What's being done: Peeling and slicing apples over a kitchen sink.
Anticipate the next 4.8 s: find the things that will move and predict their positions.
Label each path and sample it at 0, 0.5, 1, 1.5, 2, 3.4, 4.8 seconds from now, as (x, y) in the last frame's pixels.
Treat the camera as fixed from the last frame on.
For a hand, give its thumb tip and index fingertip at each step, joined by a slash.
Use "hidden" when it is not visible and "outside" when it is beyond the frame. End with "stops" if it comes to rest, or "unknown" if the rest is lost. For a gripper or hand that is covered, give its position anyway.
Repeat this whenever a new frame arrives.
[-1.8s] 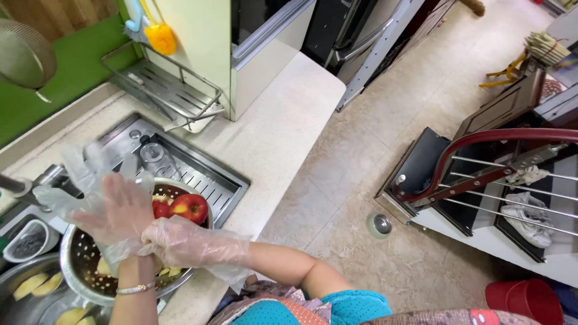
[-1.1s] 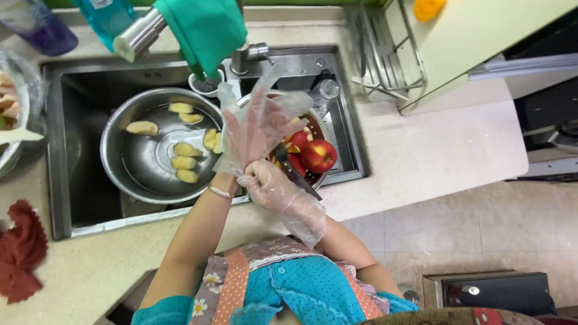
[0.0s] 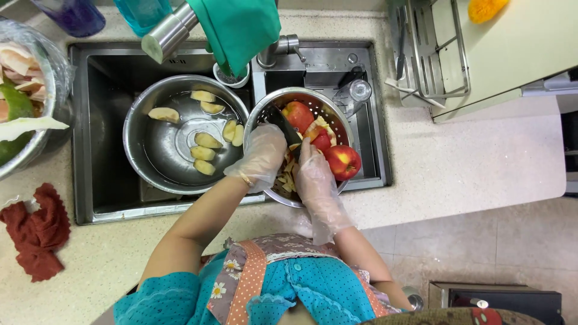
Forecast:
dark-bladed kitchen knife: (294, 143) (322, 167) (335, 168) (342, 171) (297, 171) (299, 158) (291, 170)
apple wedge: hidden (296, 129) (300, 125) (304, 121) (291, 139) (290, 147) (278, 137)
left hand: (275, 142)/(273, 138) (293, 152)/(280, 138) (330, 133)/(306, 131) (307, 123)/(298, 109) (280, 122)/(292, 126) (288, 134)/(296, 132) (272, 115)/(288, 122)
right hand: (304, 164)/(309, 137) (312, 160)/(312, 152) (322, 161)/(322, 148) (351, 161)/(340, 144) (291, 176)/(305, 137) (294, 173)/(302, 145) (282, 179)/(299, 142)

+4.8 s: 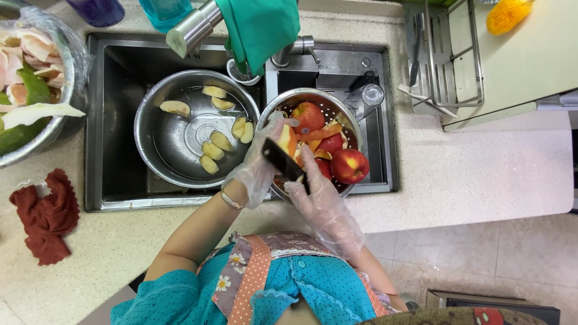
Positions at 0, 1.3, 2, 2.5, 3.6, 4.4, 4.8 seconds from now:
dark-bladed kitchen knife: (298, 175) (303, 164) (319, 183) (331, 180) (314, 183) (310, 182) (315, 180)
apple wedge: (286, 142) (290, 163) (275, 147) (206, 134) (276, 167) (282, 164) (282, 158)
left hand: (281, 121)/(296, 127) (286, 132)/(305, 137) (267, 119)/(296, 133) (199, 116)/(226, 116) (275, 128)/(299, 156) (281, 139)/(293, 149) (280, 136)/(294, 146)
right hand: (290, 183)/(307, 147) (301, 176)/(306, 145) (328, 158)/(309, 174) (344, 158)/(321, 163) (325, 173)/(299, 166) (324, 167)/(297, 174) (324, 164)/(305, 164)

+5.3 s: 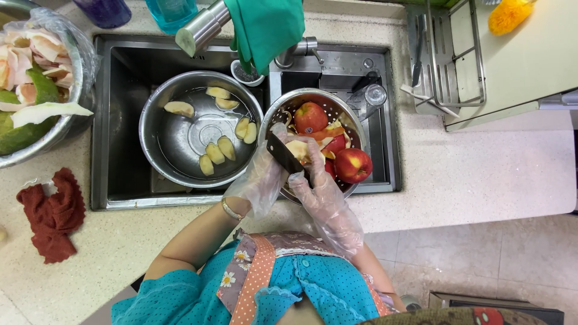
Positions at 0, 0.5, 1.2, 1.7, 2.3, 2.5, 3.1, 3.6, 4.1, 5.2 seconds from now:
dark-bladed kitchen knife: (299, 170) (291, 175) (288, 155) (308, 159) (330, 174) (329, 175) (318, 172) (311, 174) (303, 159) (323, 176)
apple wedge: (296, 150) (288, 155) (287, 154) (286, 151) (207, 126) stops
apple piece: (287, 149) (287, 149) (287, 149) (287, 149) (287, 149) (292, 149) (304, 147) (312, 150) (304, 152) (290, 147)
left hand: (288, 138)/(303, 141) (290, 126)/(316, 144) (276, 127)/(304, 128) (285, 127)/(303, 122) (272, 133)/(272, 131) (286, 150)/(277, 141) (304, 141)/(307, 128) (306, 124)/(313, 124) (291, 130)/(303, 129) (287, 125)/(298, 127)
right hand: (292, 178)/(310, 138) (290, 184)/(302, 145) (292, 167)/(299, 139) (320, 152)/(304, 137) (343, 155)/(322, 179) (344, 158)/(322, 174) (321, 188)/(331, 161) (315, 188)/(327, 159) (310, 174)/(318, 147) (327, 170)/(315, 167)

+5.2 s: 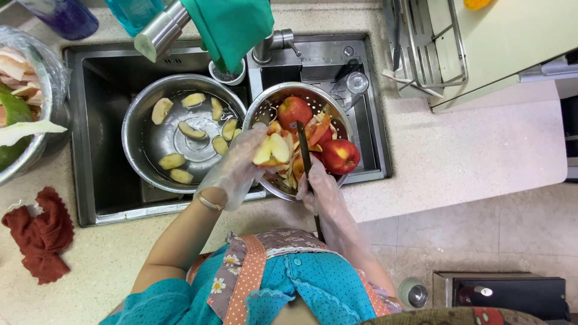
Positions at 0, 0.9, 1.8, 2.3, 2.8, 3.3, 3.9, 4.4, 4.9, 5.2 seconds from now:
dark-bladed kitchen knife: (310, 176) (291, 160) (309, 174) (287, 171) (286, 165) (318, 170) (314, 161) (301, 161) stops
apple piece: (272, 150) (282, 154) (275, 155) (285, 144) (289, 151) (296, 141) (273, 141) (289, 139) (286, 158) (287, 154)
left hand: (268, 127)/(281, 129) (272, 129)/(287, 126) (280, 139)/(289, 137) (270, 122)/(294, 125) (283, 125)/(300, 138) (299, 148)/(294, 120) (272, 135)/(280, 126) (284, 142)/(295, 141) (288, 141)/(297, 148) (292, 138)/(300, 151)
right hand: (313, 170)/(303, 167) (293, 174)/(298, 153) (316, 166)/(302, 162) (280, 186)/(298, 148) (291, 179)/(293, 147) (329, 162)/(319, 136) (318, 167)/(315, 143) (294, 174)/(303, 140) (308, 177)/(303, 150) (310, 174)/(307, 154)

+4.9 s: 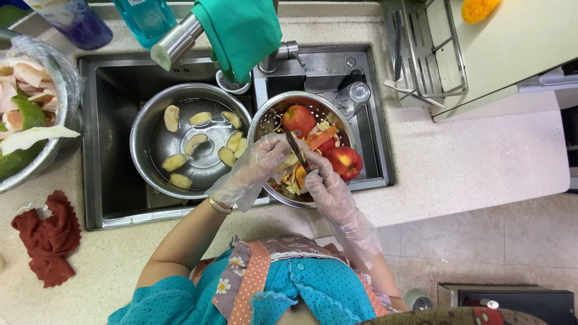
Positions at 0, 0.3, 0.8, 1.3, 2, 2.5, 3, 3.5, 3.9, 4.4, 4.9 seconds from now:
dark-bladed kitchen knife: (304, 162) (306, 161) (293, 170) (292, 161) (295, 160) (307, 177) (284, 176) (285, 170) (291, 162) (317, 174) (319, 179)
apple piece: (288, 161) (289, 157) (291, 154) (289, 165) (291, 165) (274, 153) (283, 148) (285, 149) (286, 156) (245, 151) (193, 158)
left hand: (290, 144)/(299, 151) (294, 141)/(301, 154) (278, 129)/(295, 137) (288, 131)/(299, 144) (286, 149)/(300, 145) (270, 131)/(289, 134) (280, 133)/(294, 134) (276, 128)/(290, 133) (277, 132)/(295, 139) (244, 132)/(260, 131) (296, 142)/(288, 137)
right hand: (309, 179)/(305, 153) (312, 177)/(308, 157) (292, 186)/(301, 156) (296, 184)/(301, 154) (302, 179)/(304, 147) (311, 168)/(306, 176) (280, 191)/(297, 151) (282, 184)/(293, 156) (292, 178)/(301, 151) (320, 157)/(311, 160) (326, 162)/(313, 184)

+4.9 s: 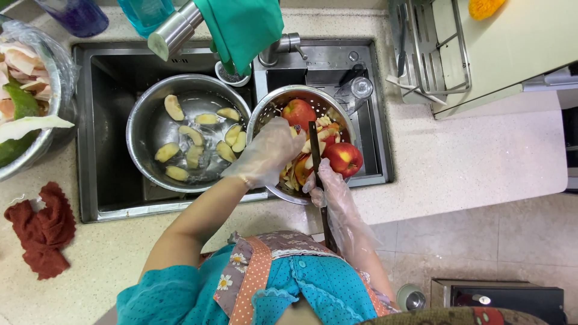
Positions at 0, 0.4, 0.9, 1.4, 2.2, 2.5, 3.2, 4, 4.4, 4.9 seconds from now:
dark-bladed kitchen knife: (319, 176) (325, 178) (294, 173) (309, 157) (315, 156) (307, 156) (288, 166) (297, 156) stops
apple wedge: (289, 147) (295, 146) (290, 149) (303, 142) (286, 135) (290, 138) (288, 148) (293, 163) (294, 149) (291, 159)
left hand: (296, 138)/(288, 134) (296, 148)/(292, 141) (293, 124)/(309, 140) (300, 148)/(299, 124) (289, 138)/(287, 125) (296, 141)/(290, 130) (278, 124)/(288, 130) (299, 133)/(302, 145) (289, 143)/(300, 138) (287, 143)/(294, 150)
right hand: (326, 160)/(313, 181) (333, 158)/(319, 153) (296, 185)/(298, 152) (312, 174)/(318, 140) (317, 168)/(322, 141) (303, 168)/(318, 138) (287, 183)/(300, 144) (305, 177)/(303, 154) (297, 175)/(309, 147) (310, 176)/(305, 153)

